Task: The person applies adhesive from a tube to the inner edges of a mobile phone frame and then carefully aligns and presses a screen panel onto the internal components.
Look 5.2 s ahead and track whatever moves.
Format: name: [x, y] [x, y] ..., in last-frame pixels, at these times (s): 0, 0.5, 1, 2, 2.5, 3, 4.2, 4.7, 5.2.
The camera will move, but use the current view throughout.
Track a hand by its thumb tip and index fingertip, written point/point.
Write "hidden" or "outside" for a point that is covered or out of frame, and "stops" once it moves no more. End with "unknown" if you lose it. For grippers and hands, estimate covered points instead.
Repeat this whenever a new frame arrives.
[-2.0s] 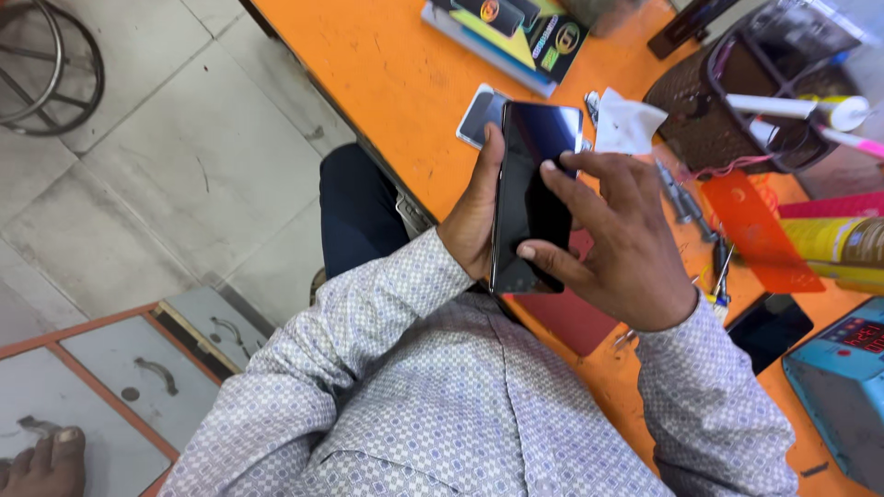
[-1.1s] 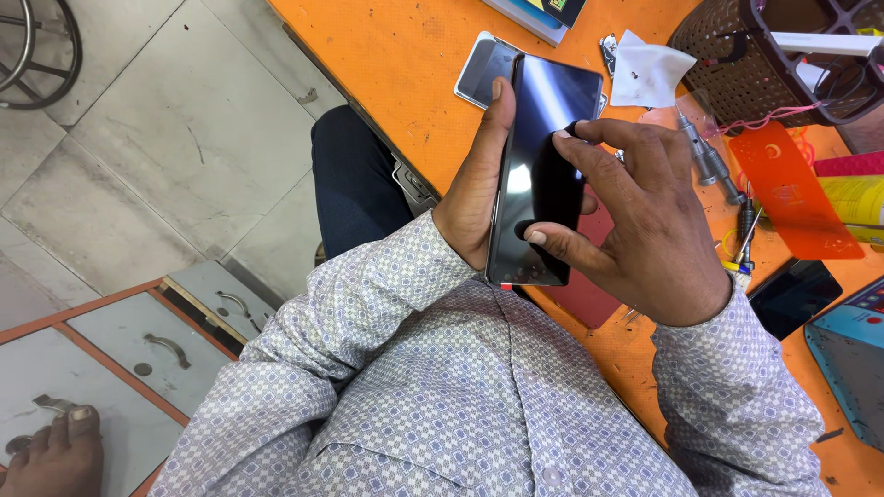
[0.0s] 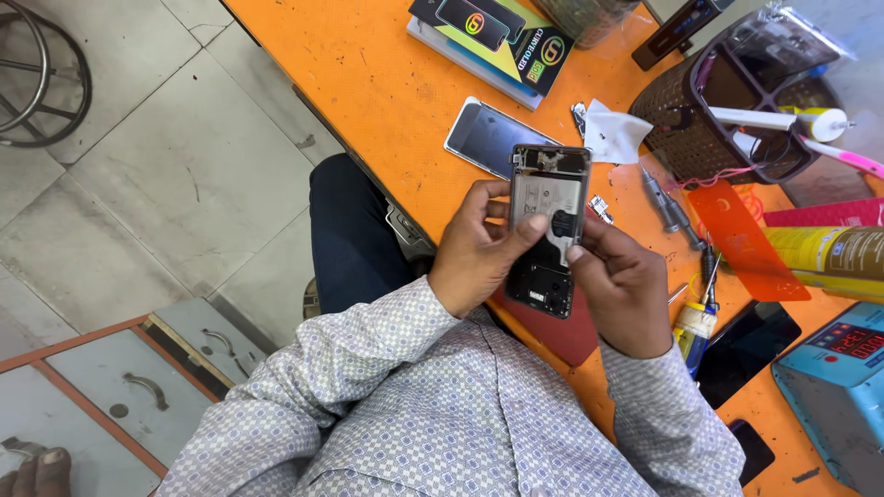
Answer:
opened smartphone without back cover: [546, 229] [552, 242] [616, 272] [723, 318] [605, 301] [558, 280] [541, 272] stops
small circuit board with metal shield: [601, 210] [601, 210] [601, 210] [601, 210] [601, 210] [601, 210] [547, 232] [550, 233] [561, 218]
left hand: [540, 220]/[520, 192] [542, 225]/[540, 223] [532, 250]/[537, 232] [553, 401]/[556, 388] [540, 290]/[545, 283] [526, 299]/[553, 271] [539, 226]/[535, 243] [543, 235]/[538, 245] [554, 220]/[549, 231]
right hand: [568, 253]/[565, 219] [578, 234]/[568, 217] [631, 274]/[629, 254] [740, 333]/[755, 312] [616, 306]/[623, 292] [563, 285]/[609, 252] [571, 250]/[569, 239] [561, 247]/[564, 229] [581, 223]/[582, 213]

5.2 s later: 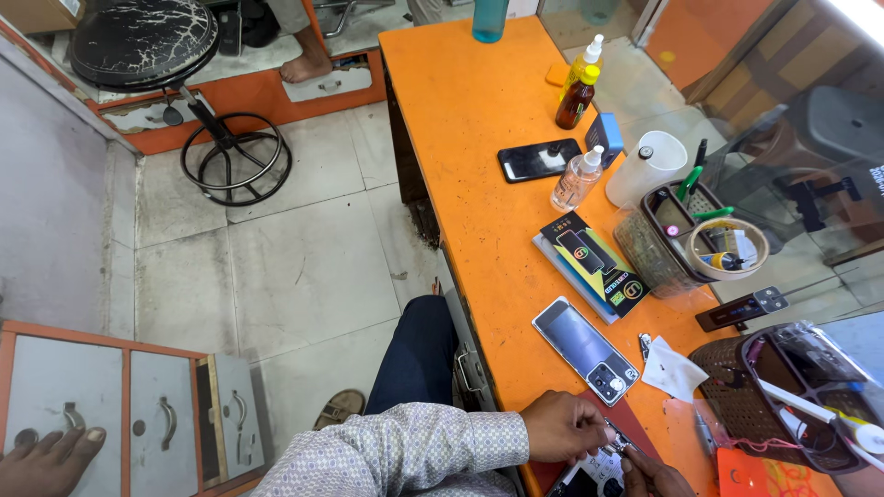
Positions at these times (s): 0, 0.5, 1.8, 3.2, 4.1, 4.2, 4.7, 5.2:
opened smartphone without back cover: [591, 472] [591, 472] [607, 496] [601, 491] [600, 494] stops
small circuit board with metal shield: [615, 439] [640, 462] [624, 455] stops
left hand: [612, 435]/[603, 445] [604, 439]/[597, 428] [602, 441]/[601, 436] [599, 444]/[603, 435] [601, 452]/[607, 437] stops
right hand: [631, 454]/[634, 446] [660, 469]/[662, 461] [640, 474]/[648, 465] [634, 474]/[639, 463] [632, 478]/[634, 466] stops

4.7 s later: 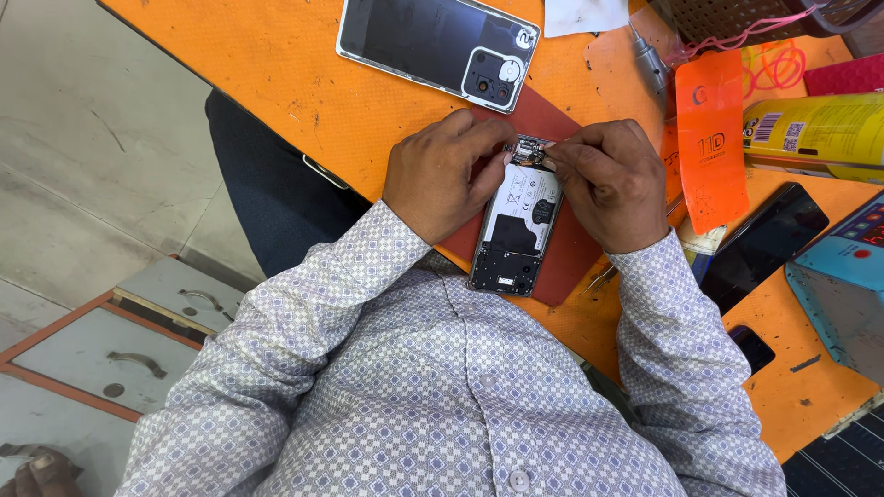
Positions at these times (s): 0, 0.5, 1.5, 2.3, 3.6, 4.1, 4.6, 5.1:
right hand: [554, 161]/[557, 150] [557, 163]/[556, 153] [557, 155]/[562, 142] [558, 149]/[573, 148] [549, 166]/[528, 149] [561, 183]/[548, 157] [560, 176]/[548, 149] [562, 176]/[549, 148]

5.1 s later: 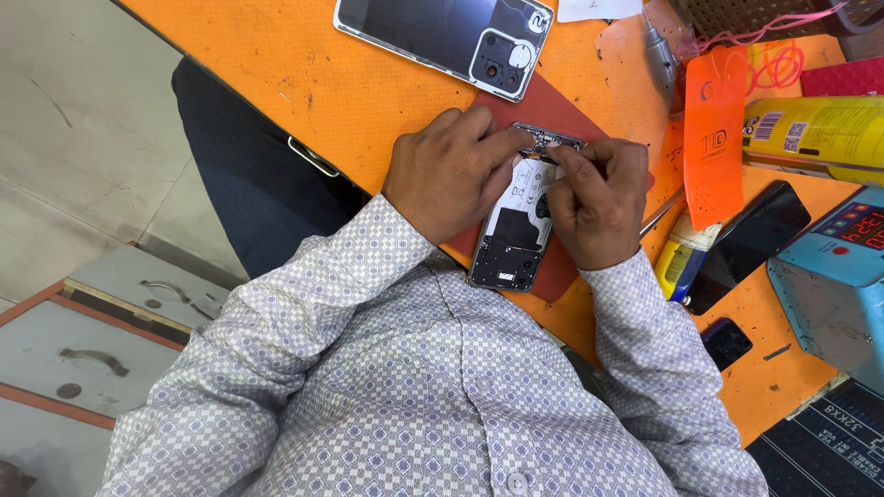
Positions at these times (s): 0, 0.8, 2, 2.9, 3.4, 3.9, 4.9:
left hand: [512, 166]/[519, 137] [511, 164]/[514, 137] [511, 168]/[514, 138] [510, 167]/[514, 130] [513, 166]/[508, 140] [509, 152]/[504, 141] [505, 144]/[500, 138]
right hand: [567, 178]/[557, 149] [557, 166]/[568, 152] [563, 162]/[564, 146] [559, 161]/[560, 133] [561, 163]/[563, 130] [559, 160]/[562, 139] [563, 164]/[566, 148]

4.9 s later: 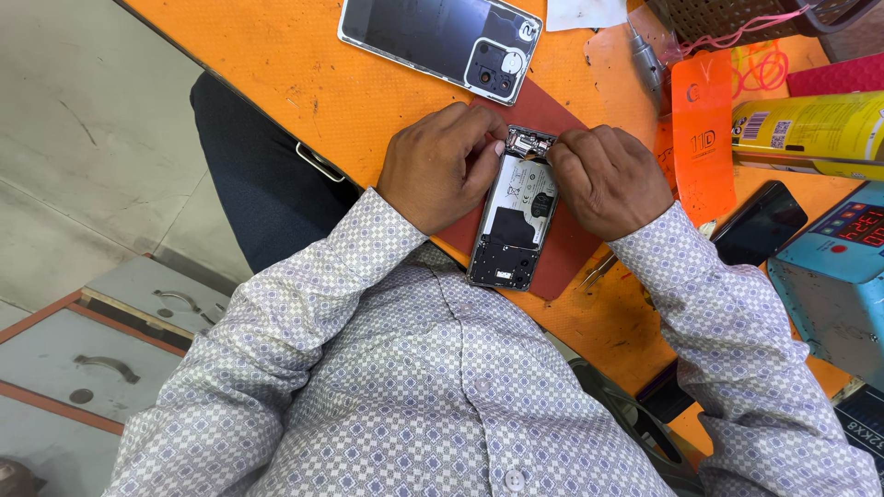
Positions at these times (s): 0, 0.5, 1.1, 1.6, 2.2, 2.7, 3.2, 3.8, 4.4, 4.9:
small circuit board with metal shield: [528, 142] [527, 143] [488, 156] [483, 161] [493, 148] [499, 143] stops
left hand: [498, 146]/[494, 140] [494, 146]/[487, 139] [482, 171]/[473, 179] [478, 169]/[474, 146] [481, 157]/[479, 143] stops
right hand: [556, 165]/[558, 149] [547, 154]/[567, 147] [538, 147]/[538, 136] [527, 159]/[522, 147] [513, 161]/[515, 140] [515, 157]/[516, 140] [521, 142]/[527, 128] [511, 146]/[519, 129] [507, 145]/[514, 128] [506, 146]/[512, 127]

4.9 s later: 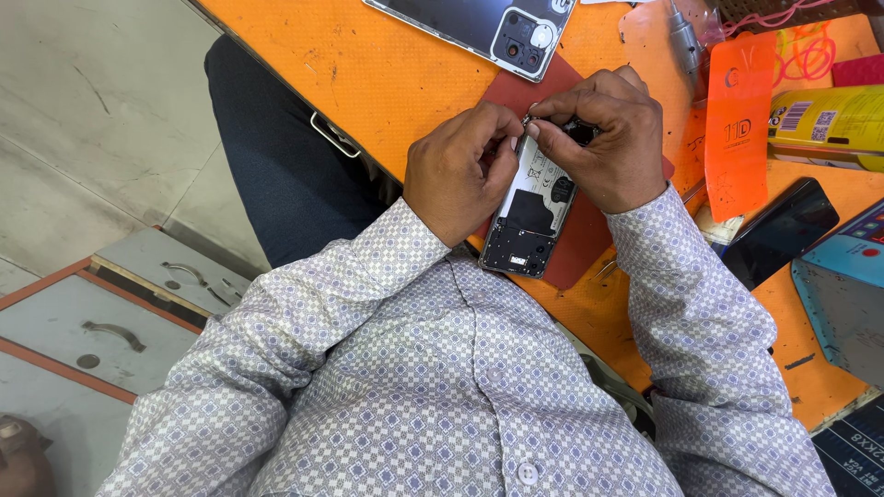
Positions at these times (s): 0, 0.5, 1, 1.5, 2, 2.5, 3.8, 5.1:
left hand: [514, 144]/[509, 130] [512, 143]/[508, 131] [511, 144]/[506, 133] [509, 142]/[501, 138] [508, 141]/[492, 144] [505, 143]/[492, 144] [512, 139]/[503, 133] [511, 138]/[501, 139]

